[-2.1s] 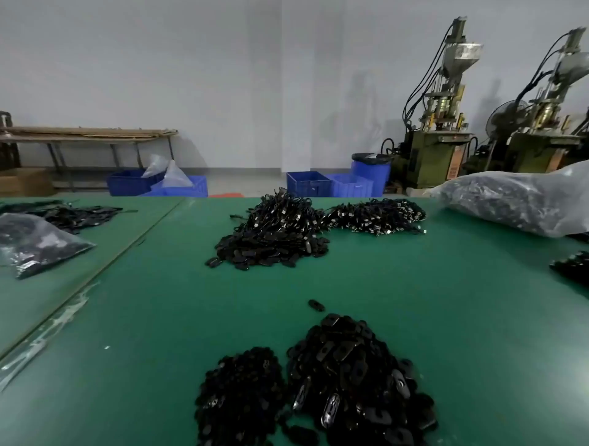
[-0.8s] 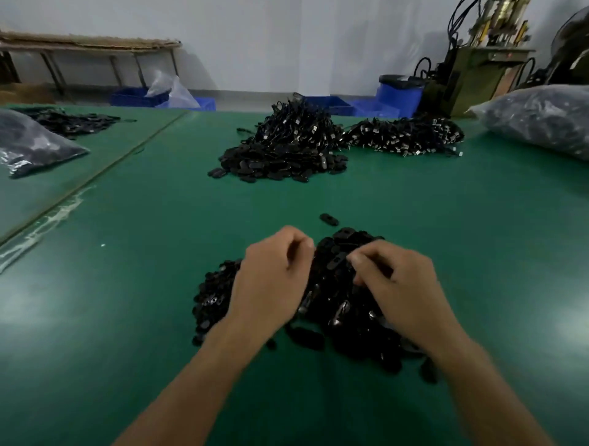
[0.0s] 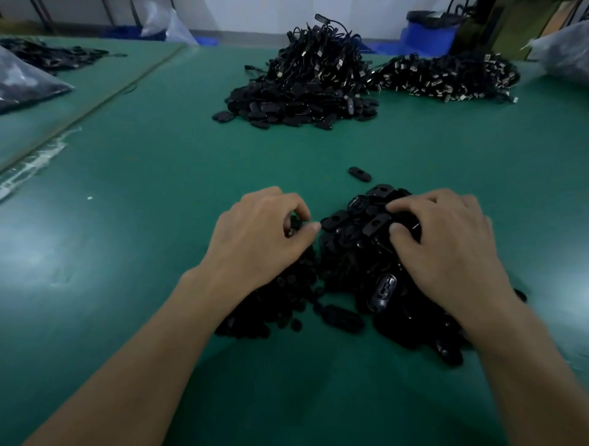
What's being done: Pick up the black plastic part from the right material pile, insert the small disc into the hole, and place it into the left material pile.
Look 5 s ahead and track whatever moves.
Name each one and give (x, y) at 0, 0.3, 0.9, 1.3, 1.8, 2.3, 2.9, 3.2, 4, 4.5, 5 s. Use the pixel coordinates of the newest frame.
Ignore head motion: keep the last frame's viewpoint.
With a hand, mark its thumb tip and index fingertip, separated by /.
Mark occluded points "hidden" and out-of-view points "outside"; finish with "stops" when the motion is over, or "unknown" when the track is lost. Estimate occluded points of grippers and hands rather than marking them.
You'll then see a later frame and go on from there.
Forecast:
black oval plastic part: hidden hidden (359, 223) (315, 197) (303, 196) (313, 206) (325, 195) (325, 202) (343, 214) (347, 217) (350, 221)
small black disc: hidden hidden hidden hidden hidden (333, 225) (354, 208) (355, 207) (353, 215) hidden hidden
left hand: (322, 220)/(308, 222) (333, 227)/(314, 225) (360, 234)/(354, 218) (310, 191)/(315, 195) (296, 196)/(303, 186) (307, 206)/(310, 195) (322, 202)/(334, 182) (329, 210)/(321, 194) (335, 203)/(341, 199) (341, 206)/(347, 202) (348, 217)/(356, 211)
right hand: (395, 220)/(391, 207) (392, 227)/(390, 210) (355, 222)/(360, 210) (345, 231)/(341, 212) (307, 254)/(305, 249) (344, 220)/(333, 219) (361, 208)/(354, 206) (356, 213)/(353, 189) (355, 215)/(376, 208) (355, 222)/(384, 217) (353, 226)/(380, 223)

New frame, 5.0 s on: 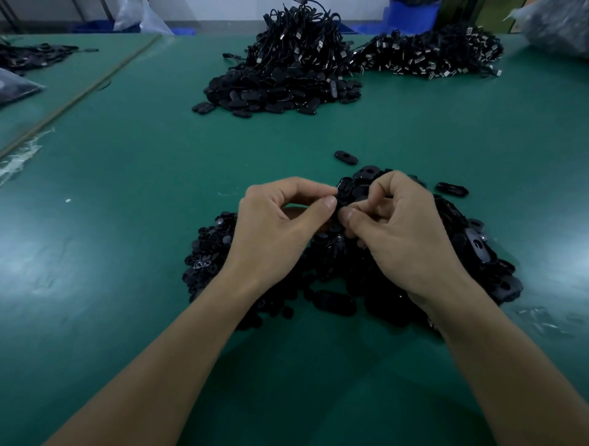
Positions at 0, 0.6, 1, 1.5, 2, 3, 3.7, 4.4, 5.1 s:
black oval plastic part: (335, 204) (337, 202) (336, 192) (336, 188) (338, 195) (338, 205) (331, 211) (328, 200) (332, 199)
left hand: (333, 200)/(341, 193) (332, 199)/(338, 192) (317, 187)/(323, 183) (320, 183)/(318, 181) (341, 202)/(348, 197) (335, 197)/(341, 191) (332, 221)/(336, 190) (336, 215)/(335, 198) (334, 211)/(336, 190)
right hand: (339, 209)/(365, 204) (342, 206)/(369, 201) (366, 180)/(399, 182) (351, 189)/(385, 190) (360, 178)/(382, 177) (341, 204)/(370, 199) (340, 213)/(348, 218) (342, 205)/(332, 190) (339, 205)/(340, 196)

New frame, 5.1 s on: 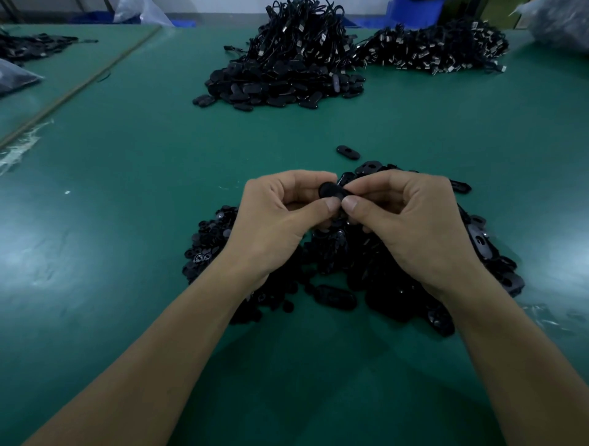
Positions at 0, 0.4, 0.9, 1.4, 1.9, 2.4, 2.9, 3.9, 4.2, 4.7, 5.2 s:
black oval plastic part: (334, 193) (334, 194) (332, 198) (263, 158) (256, 173) stops
black oval plastic part: hidden hidden hidden hidden (343, 237) (326, 203) (302, 192) (297, 192) (306, 202) (316, 208) (321, 207)
left hand: (336, 205)/(338, 184) (339, 203)/(336, 188) (338, 207)/(336, 195) (259, 152)/(254, 141) (248, 148)/(244, 147) (317, 189)/(318, 207) (294, 185)/(294, 181) (282, 189)/(288, 182) (294, 196)/(298, 187) (309, 205)/(314, 196) (316, 210)/(325, 200)
right hand: (340, 199)/(342, 190) (339, 203)/(343, 195) (340, 205)/(341, 199) (331, 219)/(330, 203) (320, 235)/(329, 234) (328, 211)/(327, 196) (336, 205)/(332, 194) (317, 227)/(313, 230) (333, 209)/(319, 202) (328, 205)/(321, 194) (331, 207)/(322, 201)

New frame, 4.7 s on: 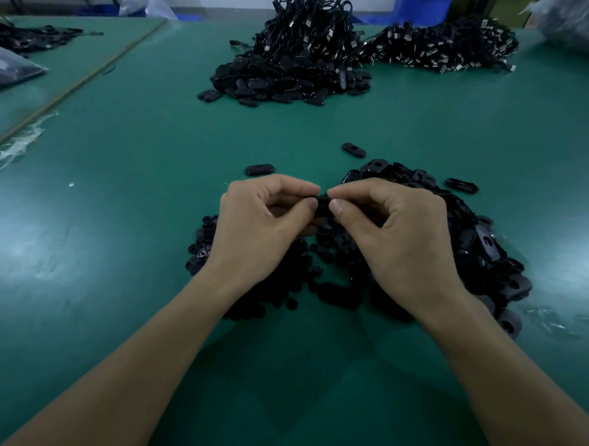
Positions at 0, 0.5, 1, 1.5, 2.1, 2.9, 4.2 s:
black oval plastic part: (321, 204) (327, 204) (332, 203) (329, 211) (324, 200) (324, 202) (254, 156)
left hand: (314, 201)/(320, 192) (322, 206)/(331, 197) (325, 208)/(334, 197) (327, 218)/(339, 200) (324, 203)/(332, 190) (331, 213)/(329, 194) (266, 150)/(255, 146)
right hand: (334, 201)/(327, 190) (337, 204)/(328, 197) (340, 203)/(358, 206) (336, 206)/(358, 217) (334, 205)/(332, 187) (334, 208)/(333, 198) (375, 204)/(368, 203)

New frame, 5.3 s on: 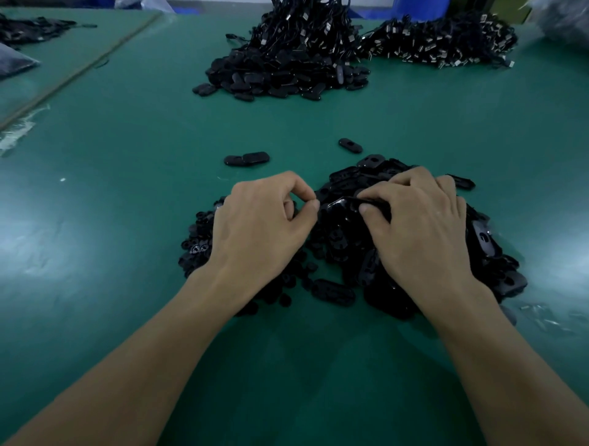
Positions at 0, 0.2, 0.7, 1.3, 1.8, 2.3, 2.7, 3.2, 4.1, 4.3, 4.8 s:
black oval plastic part: (372, 203) (350, 179) (334, 176) (327, 179) (303, 175) (303, 172) (303, 174) (303, 174) (322, 192) (323, 190) (327, 192)
left hand: (315, 198)/(313, 206) (340, 197)/(333, 170) (326, 181)/(326, 179) (312, 165)/(316, 168) (291, 166)/(297, 162) (293, 172)/(296, 159) (294, 174)/(297, 161) (293, 177)/(298, 160) (323, 201)/(332, 185) stops
right hand: (365, 199)/(361, 192) (358, 183)/(353, 167) (349, 178)/(345, 164) (332, 188)/(342, 157) (299, 241)/(295, 231) (304, 240)/(302, 233) (285, 249)/(285, 233) (301, 231)/(305, 235) (339, 195)/(330, 183) (335, 197)/(327, 188) (338, 194)/(334, 187)

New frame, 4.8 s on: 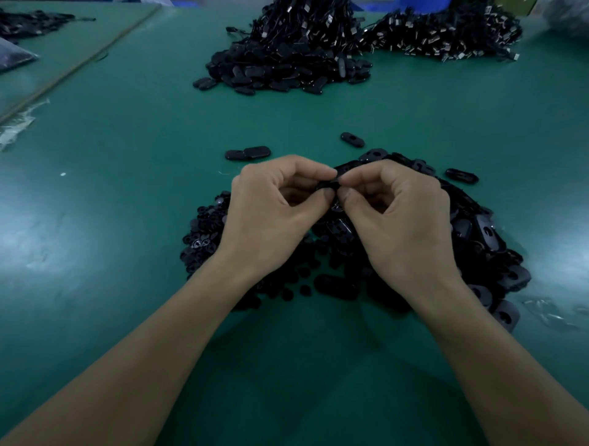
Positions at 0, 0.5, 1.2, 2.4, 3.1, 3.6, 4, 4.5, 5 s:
black oval plastic part: (329, 186) (336, 183) (323, 180) (322, 180) (337, 179) (335, 179) (331, 158) stops
small black disc: (338, 185) (336, 184) (334, 182) (329, 188) hidden hidden (348, 166) (356, 157) (352, 158)
left hand: (329, 192)/(337, 176) (331, 194)/(344, 173) (324, 185)/(328, 163) (326, 187)/(328, 166) (333, 194)/(338, 171) (329, 190)/(337, 166) (324, 170)/(324, 146) (319, 168)/(320, 141) (320, 167)/(318, 142)
right hand: (341, 187)/(336, 180) (344, 184)/(358, 186) (339, 181)/(338, 176) (327, 186)/(331, 178) (345, 180)/(364, 180) (347, 179)/(373, 190) (353, 165)/(381, 167) (356, 165)/(342, 139) (352, 168)/(349, 151)

